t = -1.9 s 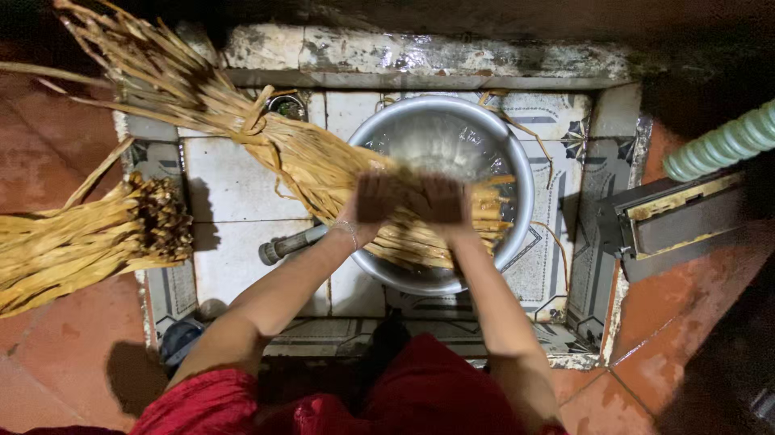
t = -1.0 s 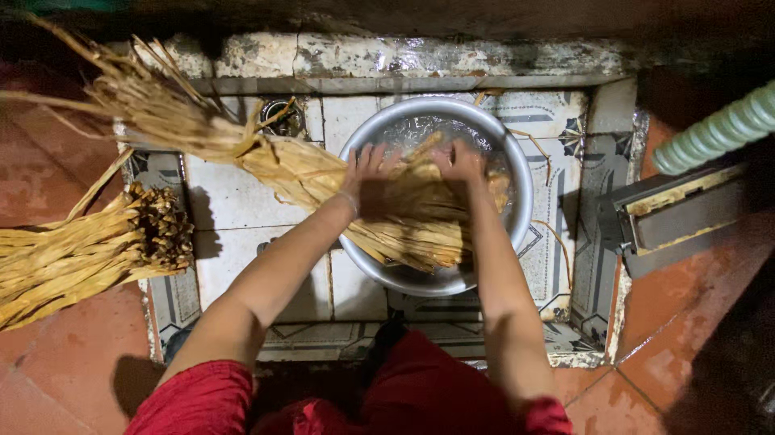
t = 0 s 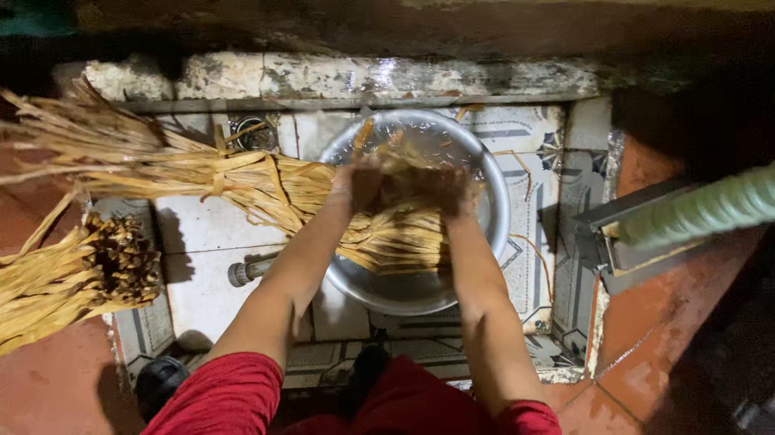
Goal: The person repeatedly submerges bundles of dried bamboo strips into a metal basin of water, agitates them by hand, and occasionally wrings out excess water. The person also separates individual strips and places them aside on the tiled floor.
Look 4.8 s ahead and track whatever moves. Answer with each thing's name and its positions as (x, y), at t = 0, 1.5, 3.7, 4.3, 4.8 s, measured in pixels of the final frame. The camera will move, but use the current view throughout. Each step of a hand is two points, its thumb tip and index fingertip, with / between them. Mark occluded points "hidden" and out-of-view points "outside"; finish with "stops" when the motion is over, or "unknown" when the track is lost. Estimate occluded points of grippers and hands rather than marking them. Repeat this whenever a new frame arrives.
tied bundle of dried bamboo strips: (279, 188) (304, 155) (487, 174) (493, 200) (490, 209)
left hand: (394, 180)/(392, 159) (303, 175)/(277, 170) (538, 130)/(532, 103) (537, 133)/(518, 120) (544, 77)/(542, 72)
right hand: (422, 178)/(431, 146) (425, 197)/(436, 191) unknown

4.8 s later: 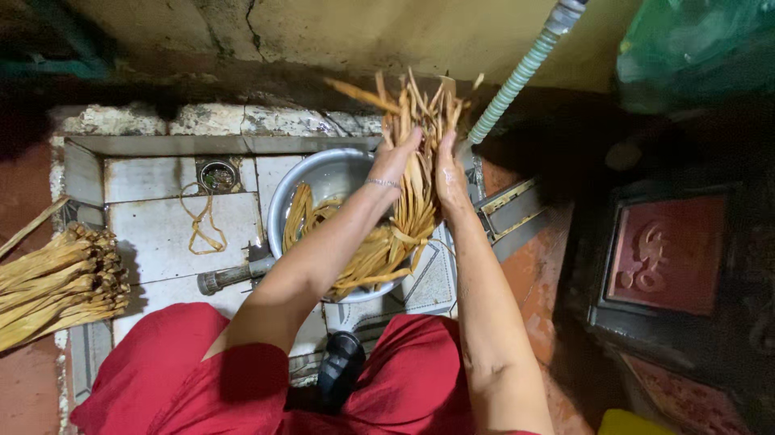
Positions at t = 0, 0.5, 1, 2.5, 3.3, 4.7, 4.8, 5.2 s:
tied bundle of dried bamboo strips: (406, 217) (394, 226) (395, 228) (401, 201) (408, 196) (410, 195) (409, 185) (411, 162)
left hand: (423, 130)/(422, 131) (409, 137)/(430, 139) (412, 146)/(438, 145) (416, 174)/(408, 171) (422, 152)/(412, 160) (428, 218)/(420, 202) (424, 198)/(407, 190) (428, 162)/(421, 149)
right hand: (451, 131)/(443, 139) (410, 162)/(424, 141) (421, 153)/(432, 136) (511, 132)/(504, 131) (442, 146)/(435, 138) (450, 133)/(442, 130) (442, 138)/(447, 125) (401, 205)/(410, 175)

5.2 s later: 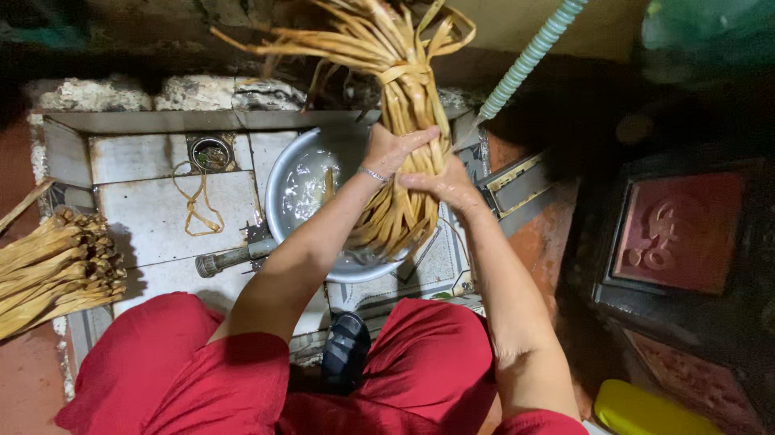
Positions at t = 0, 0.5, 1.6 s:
tied bundle of dried bamboo strips: (414, 133) (422, 121) (433, 110)
left hand: (433, 134)/(424, 119) (420, 152)/(421, 142) (419, 171)/(411, 164)
right hand: (404, 180)/(413, 148) (443, 126)/(446, 122) (436, 153)/(455, 129)

